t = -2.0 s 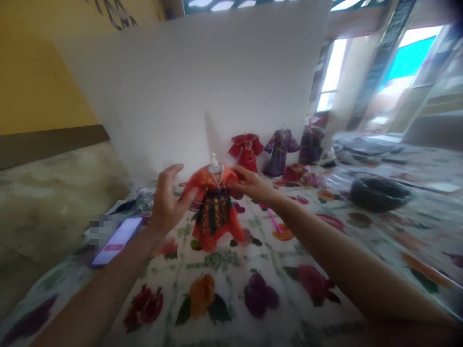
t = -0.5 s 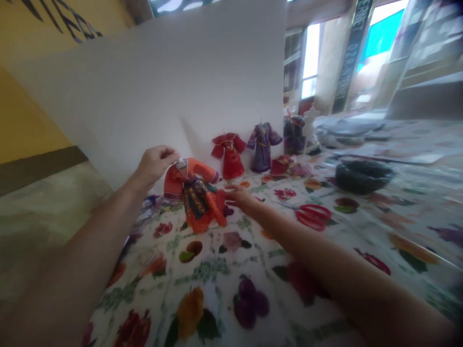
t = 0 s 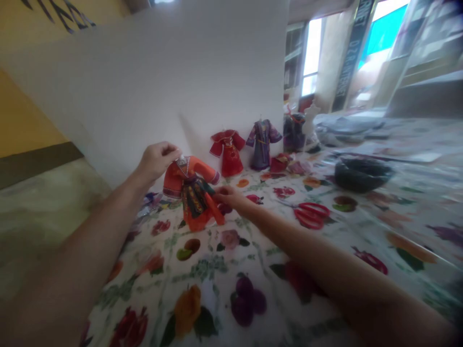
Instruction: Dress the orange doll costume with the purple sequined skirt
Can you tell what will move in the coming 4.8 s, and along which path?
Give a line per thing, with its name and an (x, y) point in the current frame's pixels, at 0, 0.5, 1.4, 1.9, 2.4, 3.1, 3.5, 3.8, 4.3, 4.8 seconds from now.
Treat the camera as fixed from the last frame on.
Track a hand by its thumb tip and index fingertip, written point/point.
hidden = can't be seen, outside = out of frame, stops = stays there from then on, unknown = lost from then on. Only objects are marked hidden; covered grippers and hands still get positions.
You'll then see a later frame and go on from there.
right hand: (213, 197)/(216, 198) (213, 199)/(216, 201) (214, 196)/(217, 197) (212, 201)/(217, 201) (218, 196)/(219, 194) (217, 201)/(221, 199) (219, 193)/(217, 190) (231, 186)/(235, 182) (210, 202)/(215, 205) (216, 200)/(218, 202)

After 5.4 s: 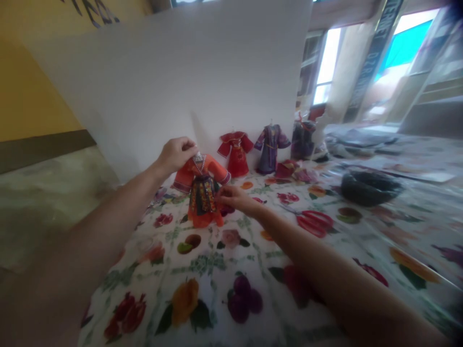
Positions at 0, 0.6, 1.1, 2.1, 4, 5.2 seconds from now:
right hand: (215, 200)/(220, 201) (221, 197)/(224, 198) (221, 203)/(219, 202) (223, 190)/(223, 191) unknown

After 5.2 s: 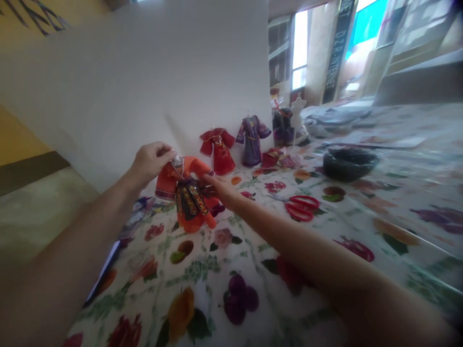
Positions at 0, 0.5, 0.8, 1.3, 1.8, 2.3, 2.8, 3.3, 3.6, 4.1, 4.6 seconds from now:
orange doll costume on a mini mannequin: (187, 194) (185, 187) (181, 175) (176, 160) (186, 166) stops
right hand: (203, 175)/(201, 181) (219, 175)/(219, 176) (223, 172)/(223, 173) (229, 171)/(230, 173) (228, 174)/(229, 175) stops

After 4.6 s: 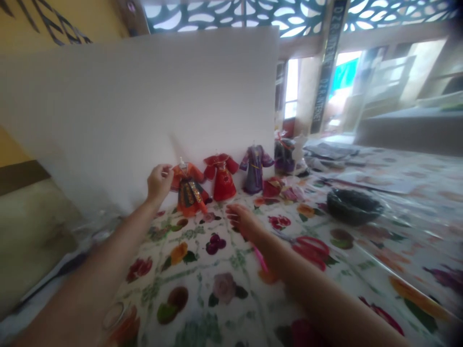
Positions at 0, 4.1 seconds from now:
left hand: (171, 171)/(171, 167) (180, 216)/(177, 213)

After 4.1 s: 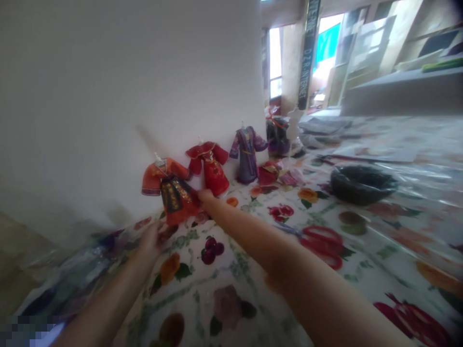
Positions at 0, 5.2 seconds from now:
left hand: (166, 222)/(162, 221) (167, 251)/(170, 251)

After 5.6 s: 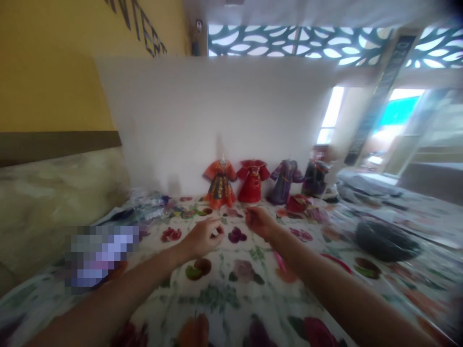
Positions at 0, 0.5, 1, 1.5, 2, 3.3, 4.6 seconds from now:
left hand: (221, 235)/(223, 238) (218, 244)/(220, 246) (226, 258)/(221, 262) (219, 163)/(217, 165) (222, 154)/(218, 152) (223, 155)/(222, 155) (208, 182)/(204, 181)
right hand: (246, 205)/(245, 207) (269, 227)/(273, 226) (276, 237)/(278, 238) stops

